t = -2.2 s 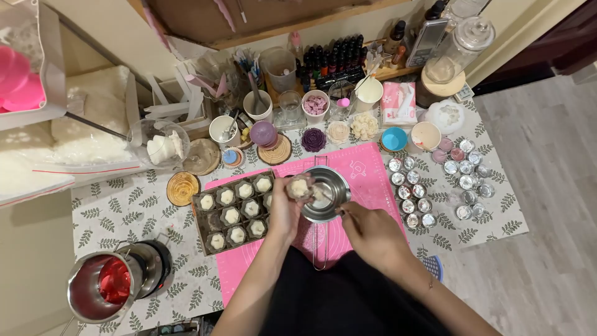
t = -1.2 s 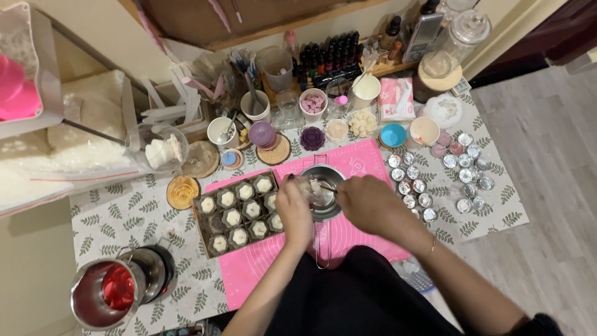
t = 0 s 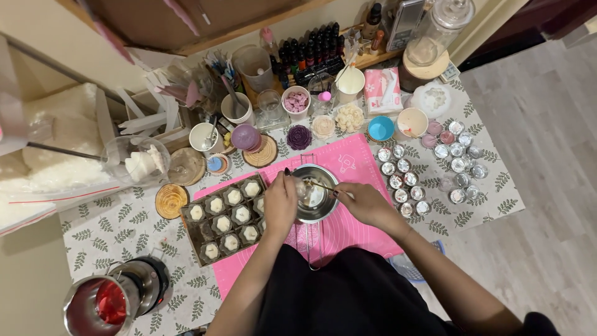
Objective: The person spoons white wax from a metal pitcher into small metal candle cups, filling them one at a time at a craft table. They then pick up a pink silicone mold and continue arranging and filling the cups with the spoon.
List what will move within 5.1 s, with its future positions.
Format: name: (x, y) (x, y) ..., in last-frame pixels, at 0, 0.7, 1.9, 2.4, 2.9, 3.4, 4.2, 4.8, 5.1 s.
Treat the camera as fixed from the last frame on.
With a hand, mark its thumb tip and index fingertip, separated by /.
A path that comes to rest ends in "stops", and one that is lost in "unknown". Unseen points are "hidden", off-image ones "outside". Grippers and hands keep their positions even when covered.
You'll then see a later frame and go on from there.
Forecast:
small hexagonal glass candle cup: (300, 190) (292, 195) (301, 194) (296, 203) (294, 202) (301, 199) stops
metal spoon: (326, 188) (337, 191) (313, 197) (325, 197) (304, 214) (309, 207) (323, 197) (318, 211) (311, 206)
left hand: (287, 175)/(292, 175) (284, 182)/(299, 188) (287, 186)/(302, 185) (283, 198)/(297, 194) (279, 197)/(297, 190) (284, 195)/(295, 193) (291, 203)/(289, 189) (281, 195)/(296, 184) (282, 193)/(294, 186)
right hand: (336, 193)/(332, 193) (349, 198)/(347, 192) (329, 221)/(320, 199) (335, 213)/(330, 201) (318, 224)/(313, 214) (317, 227)/(313, 216) (334, 208)/(335, 206) (323, 218)/(322, 210) (321, 221)/(318, 215)

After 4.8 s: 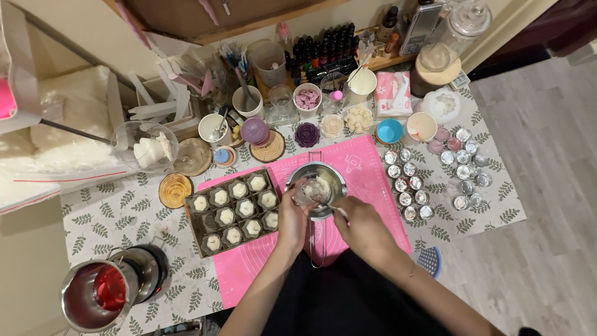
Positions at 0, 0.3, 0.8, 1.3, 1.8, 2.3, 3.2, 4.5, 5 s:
small hexagonal glass candle cup: (309, 192) (311, 192) (306, 196) (300, 206) (297, 202) (302, 202) (306, 202) (305, 202) (299, 206)
metal spoon: (330, 206) (323, 201) (320, 203) (333, 205) (337, 211) (320, 221) (314, 215) (316, 210) (335, 207)
left hand: (291, 189)/(306, 178) (292, 187)/(304, 180) (292, 191)/(302, 189) (284, 192)/(302, 191) (283, 194)/(299, 191) (281, 189)/(301, 192) (291, 195)/(299, 200) (288, 192)/(305, 197) (287, 196)/(307, 197)
right hand: (335, 213)/(334, 205) (332, 216)/(329, 210) (334, 223)/(328, 211) (345, 218)/(346, 211) (350, 223)/(348, 215) (333, 229)/(329, 220) (326, 245)/(324, 229) (331, 236)/(324, 218) (346, 216)/(346, 211)

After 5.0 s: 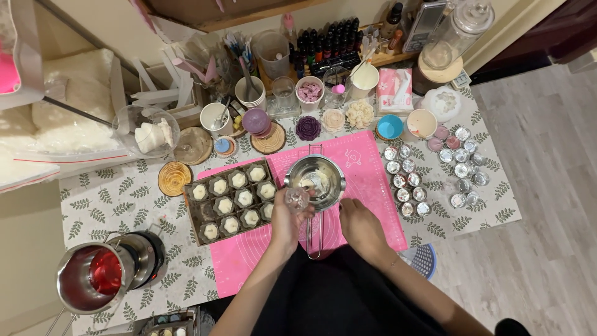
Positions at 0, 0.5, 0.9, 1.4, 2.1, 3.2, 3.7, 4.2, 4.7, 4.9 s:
metal spoon: (333, 202) (318, 210) (320, 207) (314, 212) (326, 197) (306, 204) (316, 194) (320, 208) (307, 208) (307, 206)
left hand: (285, 189)/(305, 190) (286, 190)/(304, 188) (284, 189)/(301, 186) (283, 190)/(298, 185) (285, 188)/(293, 185) (286, 191)/(292, 187) (280, 193)/(283, 190) (270, 191)/(288, 188) (276, 190)/(295, 184) (276, 191)/(295, 187)
right hand: (343, 210)/(344, 206) (329, 220)/(328, 212) (330, 222)/(328, 207) (324, 226)/(323, 216) (334, 211)/(334, 204) (323, 231)/(317, 216) (328, 217)/(324, 210) (334, 223)/(330, 212) (316, 224)/(316, 215) (318, 223)/(318, 215)

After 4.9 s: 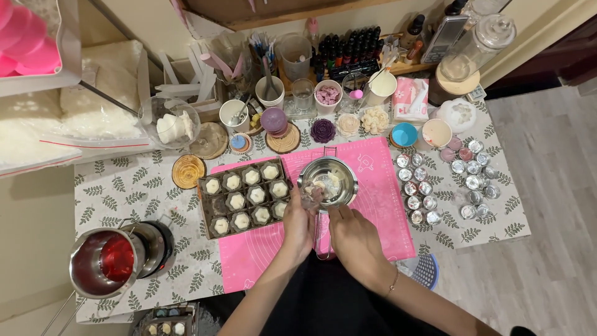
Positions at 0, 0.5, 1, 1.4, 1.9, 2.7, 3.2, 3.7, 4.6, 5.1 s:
small hexagonal glass candle cup: (312, 195) (287, 210) (262, 229) (259, 232) (225, 218) (177, 177) (184, 177) stops
small hexagonal glass candle cup: (213, 186) (213, 186) (213, 186) (213, 186) (213, 186) (213, 186) (213, 186) (211, 186) (208, 188) (273, 207)
metal spoon: (324, 205) (345, 206) (341, 208) (341, 206) (341, 203) (340, 202) (352, 200) (359, 199) (350, 197) (341, 201)
left hand: (293, 189)/(312, 187) (270, 204)/(290, 199) (240, 229)/(261, 217) (269, 253)/(257, 221) (231, 232)/(210, 213) (183, 181)/(154, 174) (199, 195)/(190, 190) (226, 188)/(200, 175) (220, 191)/(194, 179) (283, 215)/(279, 196)
right hand: (334, 222)/(334, 215) (354, 215)/(355, 212) (352, 223)/(354, 219) (352, 219)/(352, 214) (352, 217)/(351, 209) (350, 216)/(349, 206) (363, 215)/(364, 209) (363, 207)/(365, 200) (356, 203)/(361, 197) (347, 211)/(348, 202)

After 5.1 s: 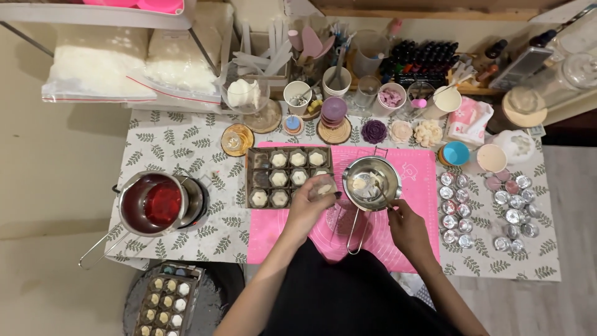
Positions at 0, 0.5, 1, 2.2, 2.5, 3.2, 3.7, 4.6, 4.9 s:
small hexagonal glass candle cup: (323, 189) (331, 191) (339, 199) (356, 179) (362, 175) (362, 177) (359, 191) (362, 167) (366, 173)
metal spoon: (385, 201) (362, 198) (356, 204) (377, 183) (387, 180) (376, 180) (381, 182) (379, 174) (392, 174)
left hand: (333, 198)/(331, 179) (343, 199)/(334, 177) (348, 201)/(340, 183) (376, 187)/(364, 167) (382, 181)/(370, 160) (377, 182)/(365, 160) (375, 191)/(367, 173) (386, 182)/(378, 166) (390, 188)/(384, 172)
right hand: (390, 211)/(390, 204) (379, 215)/(379, 205) (370, 218)/(376, 217) (411, 210)/(409, 204) (414, 207)/(411, 199) (400, 210)/(395, 199) (401, 189)/(410, 194) (413, 220)/(402, 195) (430, 209)/(415, 188)

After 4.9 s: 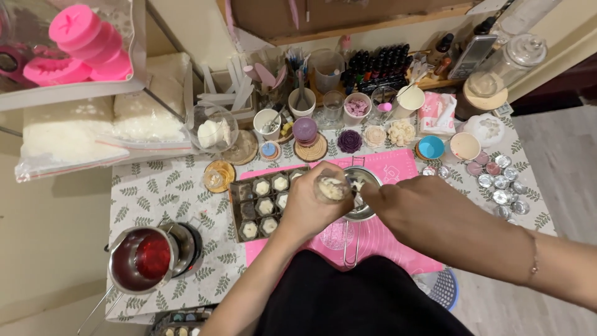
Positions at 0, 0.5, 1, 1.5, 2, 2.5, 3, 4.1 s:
small hexagonal glass candle cup: (331, 188) (339, 199) (344, 212) (331, 202) (335, 192) (348, 193) (340, 201) (336, 202)
metal spoon: (351, 187) (357, 189) (360, 203) (353, 197) (355, 194) (364, 205) (366, 207) (356, 207)
left hand: (354, 199)/(345, 185) (358, 215)/(351, 196) (362, 232)/(358, 213) (353, 208)/(344, 190) (356, 199)/(346, 180) (359, 204)/(351, 187) (354, 211)/(347, 191) (349, 212)/(343, 191)
right hand: (392, 213)/(374, 196) (399, 195)/(382, 190) (397, 199)/(383, 199) (395, 217)/(370, 191) (380, 222)/(377, 205) (370, 220)/(368, 209) (376, 218)/(370, 222) (374, 221)/(369, 210)

